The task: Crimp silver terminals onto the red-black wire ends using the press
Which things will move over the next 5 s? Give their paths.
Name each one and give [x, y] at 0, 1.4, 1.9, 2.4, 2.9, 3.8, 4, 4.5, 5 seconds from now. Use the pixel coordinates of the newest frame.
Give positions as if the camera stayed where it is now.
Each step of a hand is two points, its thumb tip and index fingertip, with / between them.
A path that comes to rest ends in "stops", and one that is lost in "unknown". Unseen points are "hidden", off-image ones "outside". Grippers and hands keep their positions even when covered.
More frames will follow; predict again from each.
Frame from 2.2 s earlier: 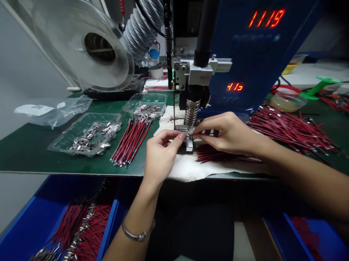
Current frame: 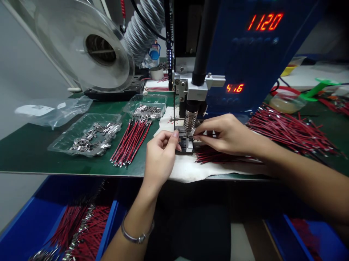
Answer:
red-black wire with silver terminal: [201, 136] [200, 143] [200, 142] [199, 141] [201, 138] [200, 134] stops
left hand: [180, 131]/[178, 143] [196, 154]/[195, 168] [195, 155]/[193, 171] [195, 155]/[194, 171] [195, 156]/[194, 171] [176, 145]/[176, 162] stops
right hand: [199, 139]/[195, 140] [209, 149]/[198, 150] [207, 146]/[202, 146] [206, 146]/[202, 144] [203, 141]/[199, 142] [201, 137]/[198, 139] [202, 135]/[198, 137] stops

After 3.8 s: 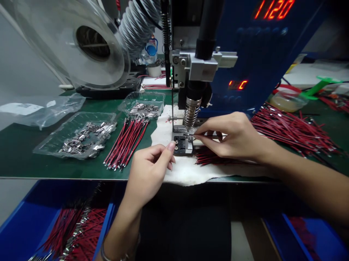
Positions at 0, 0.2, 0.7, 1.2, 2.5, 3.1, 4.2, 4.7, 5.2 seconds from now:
red-black wire with silver terminal: [201, 134] [201, 133] [202, 132] [202, 132] [198, 147] [199, 146] hidden hidden [143, 147]
left hand: [175, 146]/[175, 165] [175, 147]/[174, 166] [176, 147]/[174, 166] [176, 147]/[173, 166] [176, 148]/[174, 167] [177, 149]/[175, 168] [119, 140]/[112, 142] [130, 137]/[116, 148] [122, 135]/[115, 142]
right hand: [201, 137]/[198, 139] [202, 136]/[198, 138] [204, 134]/[198, 137] [204, 134]/[198, 137] [208, 151]/[202, 152] [206, 150]/[198, 154] [152, 147]/[149, 144] [138, 142]/[137, 141] [142, 166]/[146, 172]

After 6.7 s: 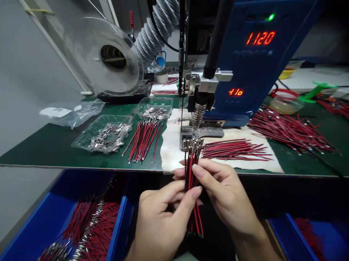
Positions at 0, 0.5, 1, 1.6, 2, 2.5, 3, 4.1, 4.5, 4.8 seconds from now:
bundle of crimped red-black wires: [193, 181] [200, 190] [199, 185] [200, 187] [199, 185] [198, 185] [196, 184] [191, 186] [193, 187] [194, 189]
left hand: [198, 191]/[201, 195] [203, 194]/[206, 214] [202, 191]/[206, 204] [204, 192]/[208, 206] [204, 190]/[206, 203] [205, 191]/[207, 203] [204, 191]/[205, 200] [196, 187]/[198, 194] [197, 191]/[201, 197] [199, 195]/[202, 205]
right hand: [194, 170]/[182, 172] [197, 178]/[186, 169] [208, 165]/[207, 163] [217, 161]/[215, 163] [216, 164]/[212, 162] [213, 166]/[213, 160] [213, 164]/[210, 158] [211, 163]/[205, 162] [212, 162]/[205, 159] [220, 167]/[218, 167]

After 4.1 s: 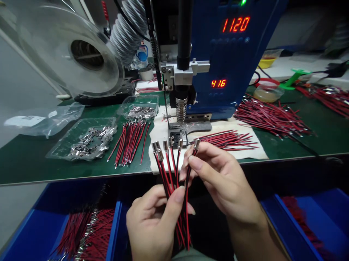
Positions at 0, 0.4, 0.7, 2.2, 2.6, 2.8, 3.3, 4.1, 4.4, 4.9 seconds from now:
bundle of crimped red-black wires: [176, 187] [176, 188] [177, 190] [182, 194] [183, 194] [185, 193] [186, 193] [191, 192] [194, 194] [189, 187]
left hand: [182, 186]/[185, 193] [183, 191]/[187, 196] [185, 194]/[188, 204] [190, 196]/[192, 206] [187, 194]/[193, 206] [189, 192]/[196, 200] [182, 186]/[195, 201] [178, 186]/[187, 209] [178, 190]/[188, 215] [189, 183]/[194, 190]
right hand: [193, 161]/[187, 160] [194, 160]/[186, 157] [201, 164]/[197, 165] [189, 171]/[190, 165] [185, 174]/[192, 170] [185, 170]/[187, 164] [188, 168]/[190, 161] [190, 163]/[196, 157] [192, 168]/[196, 160] [187, 169]/[191, 162]

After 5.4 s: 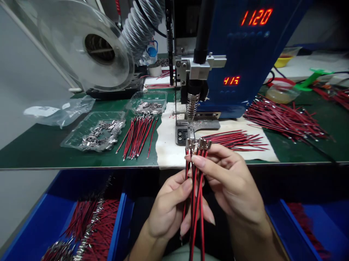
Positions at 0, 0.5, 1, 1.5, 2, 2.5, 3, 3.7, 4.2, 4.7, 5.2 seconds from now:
bundle of crimped red-black wires: [196, 190] [196, 188] [180, 168] [128, 125] [134, 129] hidden hidden hidden hidden hidden hidden
red-black wire with silver terminal: hidden hidden hidden [199, 174] [210, 183] [206, 179] [203, 181] [202, 181] [221, 153] [206, 166] [205, 166]
red-black wire with silver terminal: hidden hidden hidden [195, 175] [207, 183] [205, 179] [200, 181] [193, 181] [181, 175] [168, 164] [171, 165]
left hand: [189, 179]/[203, 182] [190, 177]/[205, 179] [187, 164]/[190, 162] [133, 128]/[131, 138] [137, 131]/[131, 136] [167, 150]/[166, 151] [205, 184]/[215, 197] [205, 182]/[215, 193] [184, 172]/[192, 170] [178, 167]/[183, 161] [181, 166]/[186, 166]
right hand: [196, 161]/[197, 155] [196, 160]/[198, 154] [187, 149]/[191, 148] [192, 145]/[189, 143] [198, 150]/[197, 150] [198, 155]/[197, 156] [200, 158]/[189, 156] [204, 159]/[190, 158] [216, 155]/[203, 147] [207, 175]/[200, 165] [211, 173]/[204, 168]

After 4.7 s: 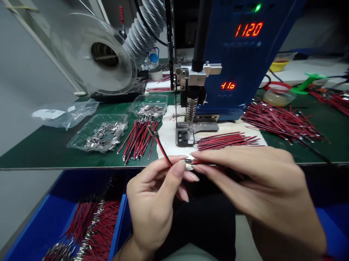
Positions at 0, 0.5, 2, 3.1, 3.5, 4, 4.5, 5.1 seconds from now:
red-black wire with silver terminal: [203, 163] [203, 164] [203, 147] [202, 152] stops
red-black wire with silver terminal: [169, 162] [171, 163] [179, 161] [192, 178] [210, 190] [208, 185] [179, 176] [141, 125]
left hand: [178, 165]/[183, 159] [181, 164]/[185, 164] [183, 156]/[188, 156] [194, 174]/[198, 186] [192, 170]/[191, 161] [188, 159]/[192, 155] [171, 154]/[175, 159] [146, 124]/[138, 127]
right hand: [204, 172]/[198, 163] [208, 170]/[201, 165] [199, 147]/[196, 148] [200, 156]/[196, 150] [202, 161]/[198, 163] [197, 164]/[192, 172] [176, 174]/[170, 171] [202, 154]/[196, 154]

